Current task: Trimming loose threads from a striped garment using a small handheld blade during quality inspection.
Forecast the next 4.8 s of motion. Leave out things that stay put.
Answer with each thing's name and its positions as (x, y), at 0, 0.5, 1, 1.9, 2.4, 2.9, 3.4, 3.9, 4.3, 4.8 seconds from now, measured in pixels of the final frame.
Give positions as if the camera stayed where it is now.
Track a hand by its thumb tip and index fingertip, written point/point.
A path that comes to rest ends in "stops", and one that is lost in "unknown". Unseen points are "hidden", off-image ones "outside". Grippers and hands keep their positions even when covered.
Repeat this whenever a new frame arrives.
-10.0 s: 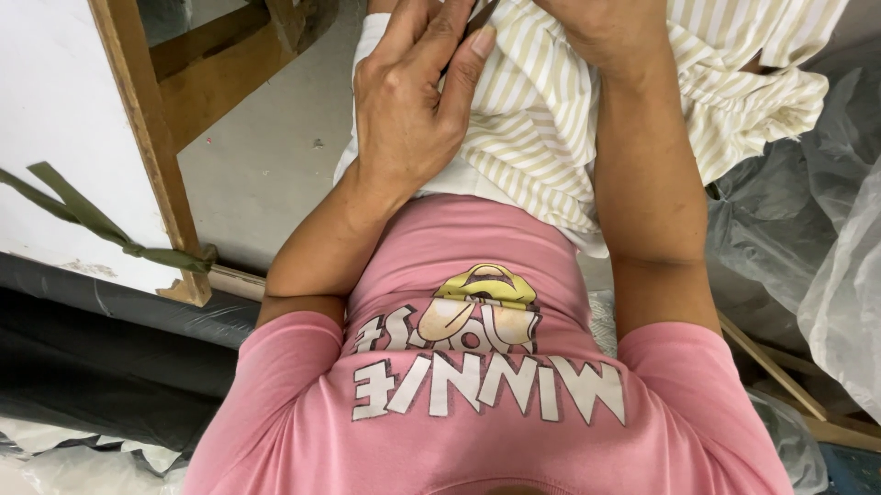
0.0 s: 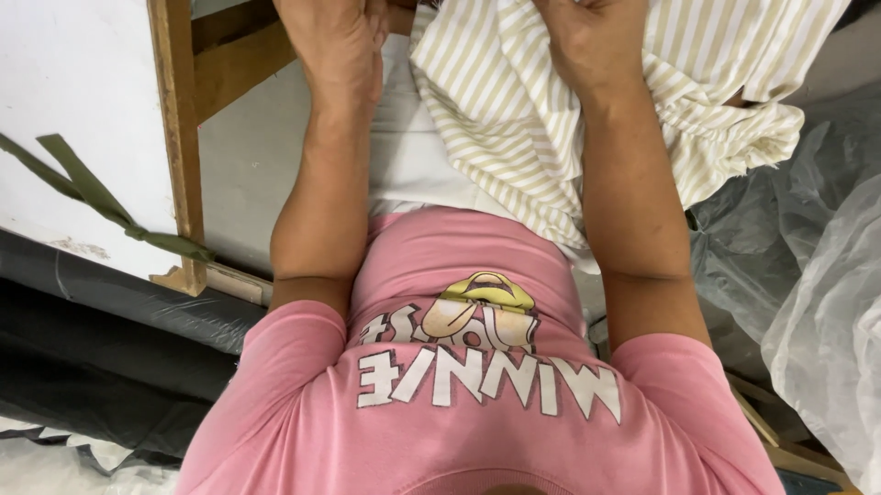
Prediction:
beige and white striped garment: (544, 96) (559, 107) (578, 120) (584, 139) stops
blue-handled thread snips: hidden hidden (430, 11) (539, 94) (526, 96) (528, 89) (528, 90) (527, 89) (524, 90) (520, 86)

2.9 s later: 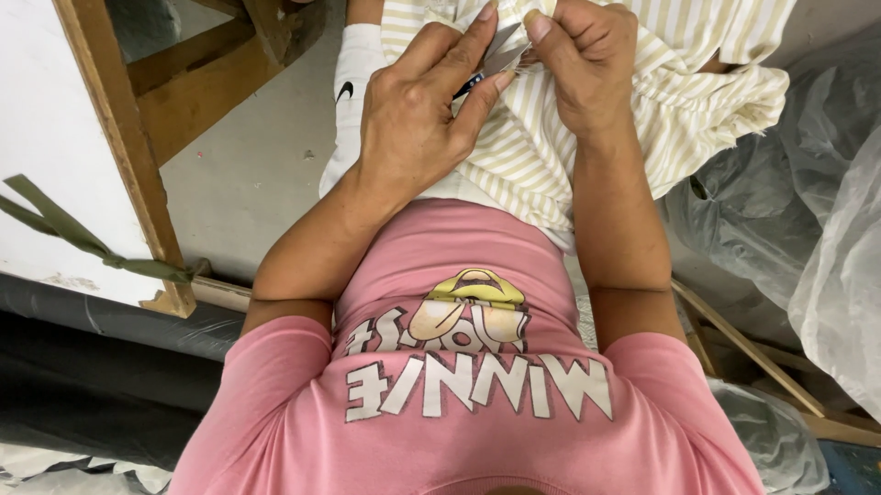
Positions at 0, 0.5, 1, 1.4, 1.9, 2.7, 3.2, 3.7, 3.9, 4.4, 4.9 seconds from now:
blue-handled thread snips: (483, 69) (482, 69) (480, 69) (478, 70) (473, 66) (480, 72) (482, 68) (452, 54) (458, 48) (487, 73) (487, 69)
left hand: (503, 74)/(491, 9) (501, 75)/(491, 8) (496, 72)/(488, 8) (495, 75)/(483, 12) (492, 73)/(480, 13) (502, 72)/(490, 13) (511, 71)/(498, 12) (497, 32)/(484, 32) (504, 37)/(484, 18) (511, 71)/(504, 7) (512, 66)/(504, 3)
right hand: (531, 13)/(527, 62) (534, 12)/(532, 61) (527, 15)/(529, 66) (522, 17)/(537, 68) (523, 16)/(524, 63) (521, 18)/(534, 69) (537, 15)/(524, 48) (537, 5)/(524, 45) (543, 5)/(527, 20) (543, 7)/(541, 47) (539, 6)/(530, 43)

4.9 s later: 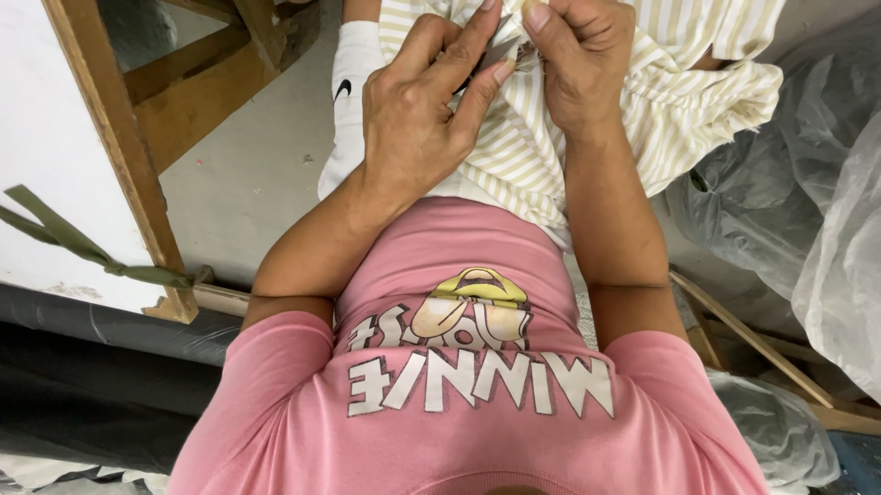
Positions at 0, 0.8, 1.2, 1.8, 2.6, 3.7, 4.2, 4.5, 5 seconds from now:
blue-handled thread snips: (479, 67) (475, 69) (473, 67) (472, 64) (471, 68) (514, 57) (496, 59) (489, 57) (487, 56)
left hand: (504, 63)/(493, 0) (496, 67)/(486, 5) (495, 67)/(483, 6) (492, 62)/(479, 6) (489, 66)/(477, 8) (543, 60)/outside (523, 58)/outside (512, 58)/(510, 8) (506, 59)/(508, 16)
right hand: (529, 2)/(521, 40) (519, 8)/(527, 60) (517, 9)/(525, 61) (513, 8)/(514, 57) (509, 11)/(512, 56) (550, 26)/(551, 25) (544, 39)/(519, 26) (525, 43)/(514, 40) (521, 42)/(513, 43)

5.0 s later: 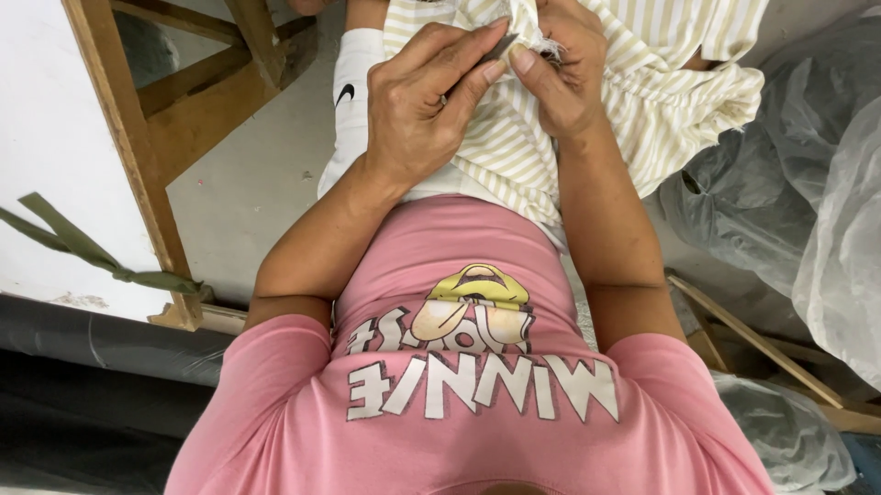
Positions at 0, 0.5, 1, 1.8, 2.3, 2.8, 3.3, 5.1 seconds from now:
beige and white striped garment: (531, 127) (535, 128) (529, 130) (530, 138) (530, 137) (532, 136) (540, 141) (566, 105)
blue-handled thread snips: (482, 60) (467, 74) (483, 77) (452, 55) (445, 49) (455, 50) (481, 53) (401, 10)
left hand: (500, 63)/(500, 22) (513, 44)/(505, 25) (478, 40)/(491, 33) (506, 36)/(494, 1) (488, 23)/(484, 13) (486, 23)/(468, 37) (508, 25)/(494, 38) outside/(447, 37)
right hand: (514, 48)/(506, 50) (514, 50)/(497, 53) (512, 45)/(506, 41) (511, 45)/(513, 51) (518, 43)/(504, 47) (524, 40)/(503, 48) (537, 47)/(531, 44) outside

